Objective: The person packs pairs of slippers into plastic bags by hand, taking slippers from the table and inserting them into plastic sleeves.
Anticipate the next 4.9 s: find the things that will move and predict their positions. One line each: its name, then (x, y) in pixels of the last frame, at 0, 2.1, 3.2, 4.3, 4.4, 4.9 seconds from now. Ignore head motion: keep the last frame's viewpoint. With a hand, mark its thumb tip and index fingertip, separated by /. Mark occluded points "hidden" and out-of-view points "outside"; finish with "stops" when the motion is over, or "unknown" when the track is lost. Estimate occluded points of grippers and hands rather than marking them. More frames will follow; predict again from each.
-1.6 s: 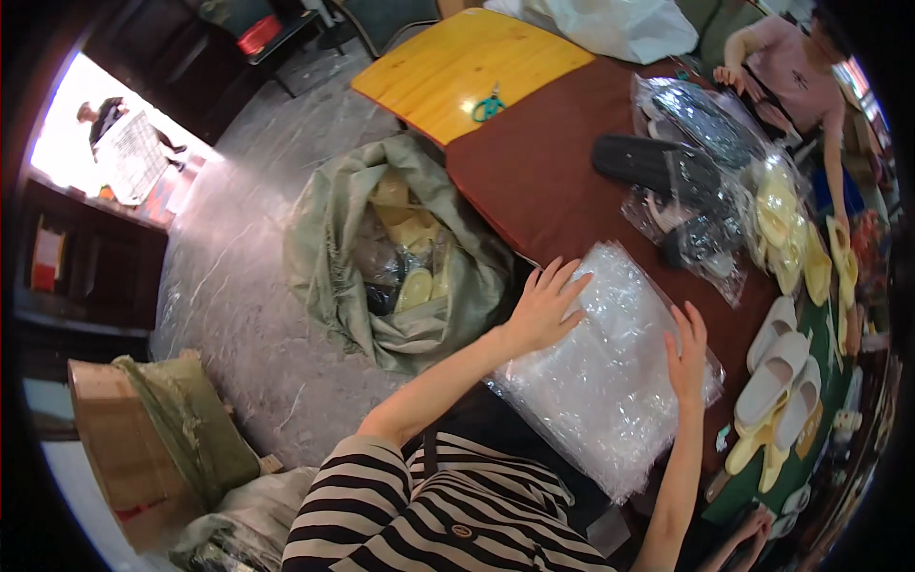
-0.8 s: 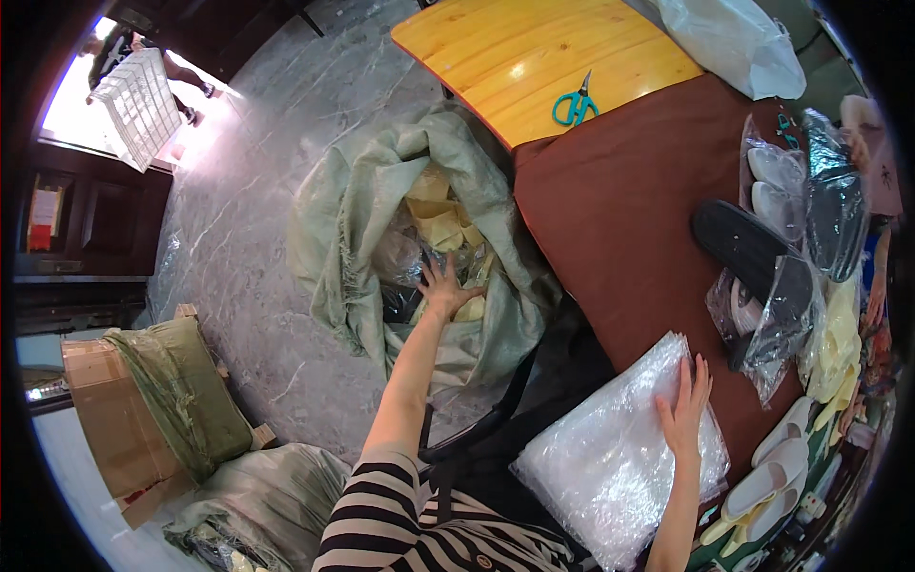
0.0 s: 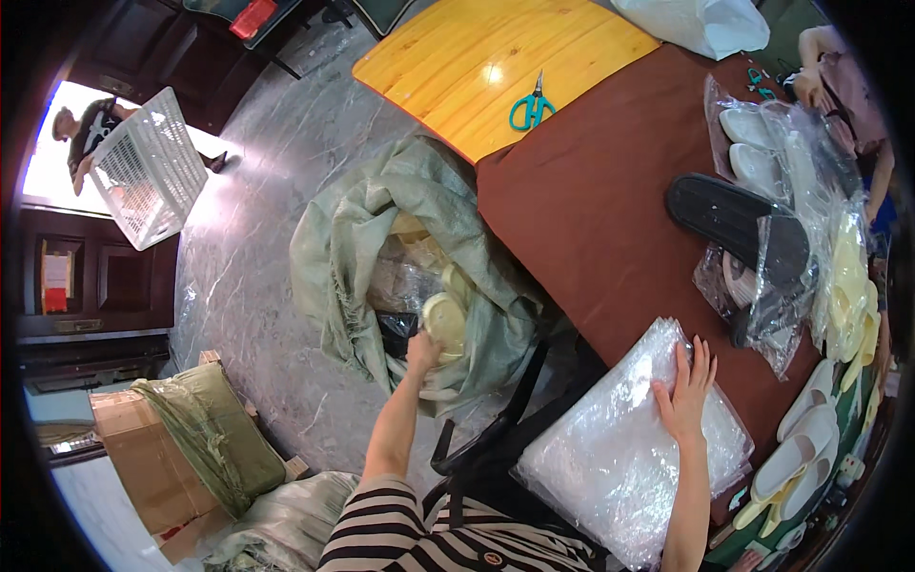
green woven sack: (412, 272) (408, 277) (389, 356) (423, 314) stops
bagged pair of yellow slippers: (445, 322) (784, 374) stops
bagged pair of yellow slippers: (452, 297) (797, 287) stops
left hand: (441, 343)/(431, 334) (368, 270)/(341, 252) (251, 309)/(286, 284) (448, 302)/(418, 291) (447, 317)/(417, 295) (470, 333)/(434, 309)
right hand: (656, 384)/(681, 345) (682, 410)/(706, 382) (686, 405)/(707, 376) (684, 408)/(707, 380) stops

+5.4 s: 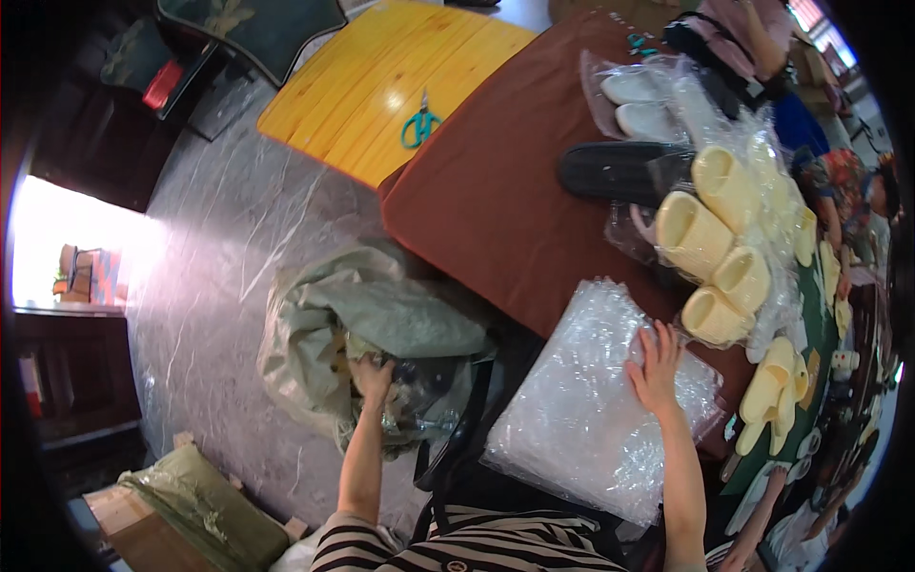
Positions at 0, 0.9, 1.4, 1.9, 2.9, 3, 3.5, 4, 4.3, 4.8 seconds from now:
stack of clear plastic bags: (598, 403) (622, 419) (612, 416) (596, 413) (603, 409) (608, 408) (608, 408) (601, 409) (619, 415) (638, 430)
bagged black and yellow slippers: hidden (490, 164) (536, 188) (543, 184) stops
pair of yellow slippers: hidden hidden hidden hidden hidden hidden hidden (378, 364) (382, 363) (834, 407)
pair of yellow slippers: hidden hidden hidden hidden hidden hidden hidden (418, 354) (450, 359) (745, 423)
left hand: (392, 362)/(373, 354) (391, 236)/(403, 222) (592, 218)/(557, 210) (404, 386)/(399, 375) (416, 345)/(382, 326) (424, 350)/(389, 330) (397, 356)/(386, 351) (359, 373)/(346, 376) (362, 391)/(342, 398) (810, 435)/(827, 477)
right hand: (629, 365)/(644, 331) (616, 355)/(633, 324) (620, 354)/(636, 324) (633, 354)/(648, 322) (627, 383)/(644, 347) (630, 382)/(648, 346) (628, 378)/(645, 343) (625, 360)/(641, 326) (615, 354)/(630, 323) (619, 345)/(632, 321)

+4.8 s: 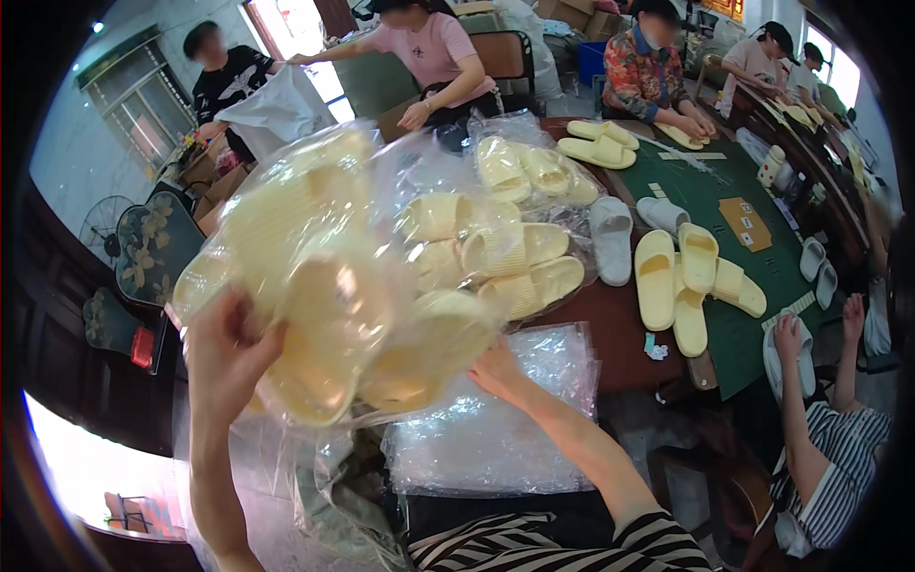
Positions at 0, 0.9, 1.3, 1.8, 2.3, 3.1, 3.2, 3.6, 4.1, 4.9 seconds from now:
stack of clear plastic bags: (493, 415) (493, 419) (485, 462) (485, 462) (485, 462) (485, 462) (485, 462) (485, 462) (485, 462) (493, 419)
pair of yellow slippers: (279, 307) (429, 291) (441, 315) (441, 326) (470, 402) (476, 404) (474, 403) (471, 405) (486, 405) (576, 407)
pair of yellow slippers: (426, 347) (545, 263) (552, 285) stops
pair of yellow slippers: (317, 250) (480, 177) (488, 198) stops
left hand: (278, 326)/(246, 332) (514, 209)/(501, 170) (409, 364)/(402, 350) (417, 384)/(420, 377) (411, 416)/(415, 403) (421, 420)/(422, 412) (422, 421)/(424, 414) (420, 422)/(423, 417) (404, 415)/(409, 424) (444, 406)/(433, 378)
right hand: (469, 369)/(463, 348) (483, 394)/(473, 366) (488, 370)/(488, 366) (482, 331)/(480, 331) (558, 454)/(551, 460) (546, 415)/(552, 386) (540, 400)/(552, 374) (532, 403)/(543, 370) (531, 412)/(530, 396) (633, 420)/(636, 407)

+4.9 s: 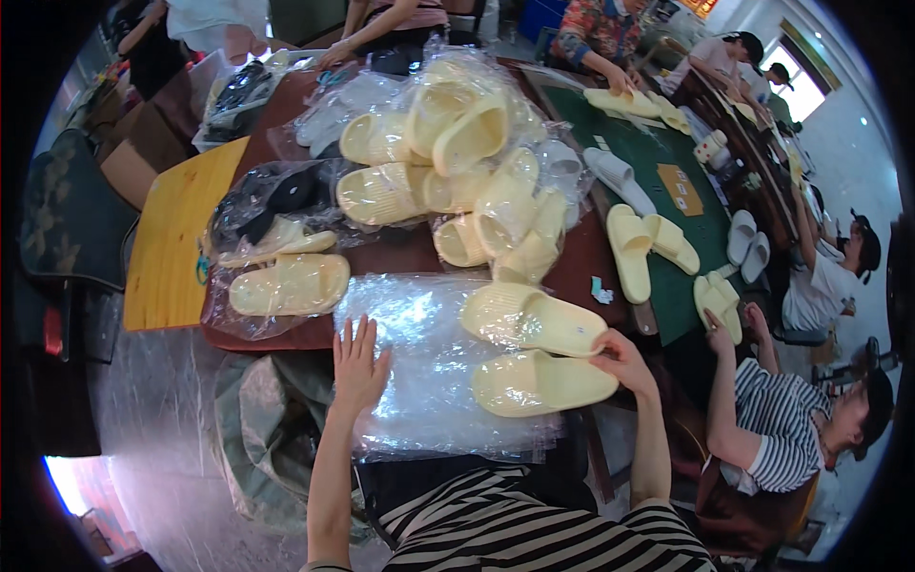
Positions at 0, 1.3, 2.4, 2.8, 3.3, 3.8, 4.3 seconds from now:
stack of clear plastic bags: (446, 366) (443, 364) (446, 384) (442, 379) (434, 383) (434, 396) (443, 386)
pair of yellow slippers: (538, 350) (663, 233) stops
left hand: (385, 356)/(371, 323) (367, 379)/(334, 362) (358, 417)/(332, 404) (373, 418)/(351, 383) (402, 372)/(378, 338) (403, 371)/(382, 336) (395, 376)/(375, 340)
right hand: (591, 362)/(594, 349) (533, 358)/(541, 330) (531, 357)/(537, 324) (537, 357)/(548, 323) (536, 367)/(548, 333) (458, 384)/(445, 348) (536, 329)/(534, 313)

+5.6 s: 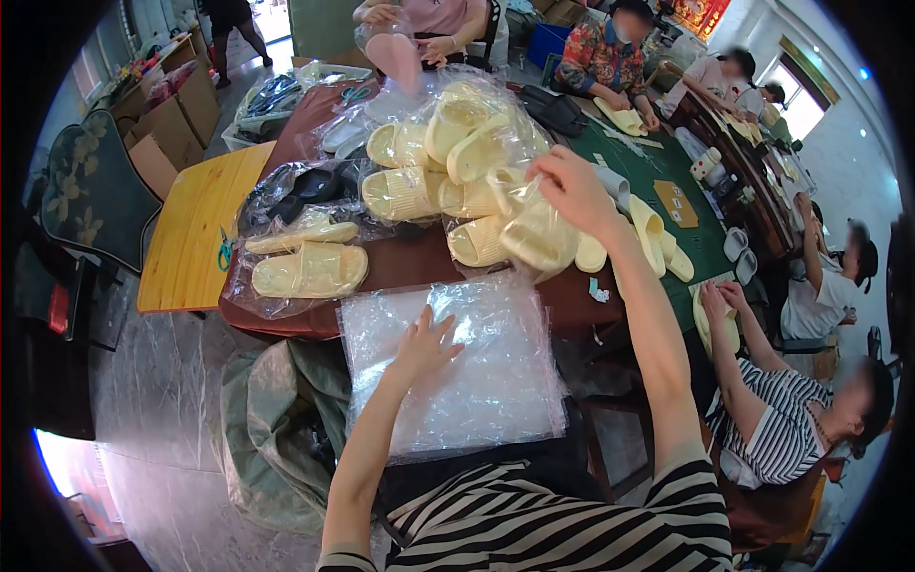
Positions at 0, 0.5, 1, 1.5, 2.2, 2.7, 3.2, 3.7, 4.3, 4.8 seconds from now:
stack of clear plastic bags: (450, 366) (461, 418) (461, 418) (461, 418) (461, 418) (461, 418) (461, 418) (451, 378) (457, 375) (438, 382)
pair of yellow slippers: (535, 222) (461, 340) (459, 337) (454, 342) (465, 359) (456, 357) (500, 331) (562, 346) (623, 219) (603, 234)
left hand: (448, 346)/(445, 316) (358, 312)/(397, 313) (400, 392)/(384, 351) (410, 397)/(384, 347) (405, 386)/(400, 352) (387, 382)/(383, 358) (352, 396)/(367, 396) (348, 396)/(347, 381) (356, 398)/(342, 365) (360, 398)/(346, 367)
right hand: (546, 180)/(533, 176) (516, 274)/(508, 263) (520, 283)/(522, 268) (516, 291)/(514, 280) (530, 350)/(522, 309) (520, 376)/(509, 337) (553, 357)/(555, 320) (611, 368)/(610, 333) (626, 243)/(648, 231) (453, 285)/(438, 281)

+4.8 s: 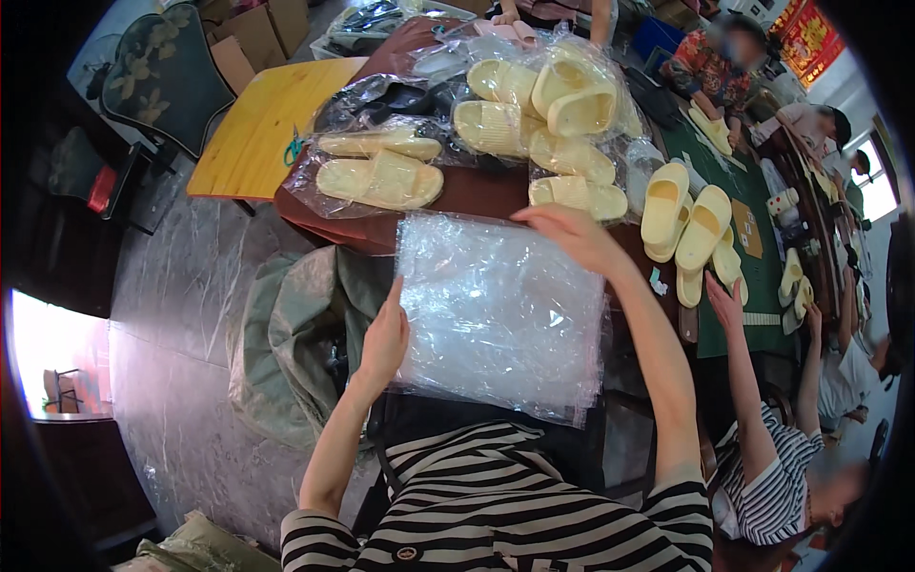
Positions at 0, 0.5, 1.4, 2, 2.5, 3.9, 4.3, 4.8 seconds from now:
left hand: (402, 315)/(397, 280) (411, 321)/(406, 282) (441, 299)/(436, 267) (429, 286)/(431, 255) (432, 287)/(434, 256) (433, 287)/(431, 256) (423, 285)/(423, 256) (443, 293)/(436, 255)
right hand: (535, 225)/(520, 218) (442, 221)/(446, 226) (433, 258)/(422, 234) (530, 341)/(518, 300) (546, 403)/(550, 358) (569, 389)/(563, 378) (600, 272)/(594, 263) (598, 196)/(602, 196)

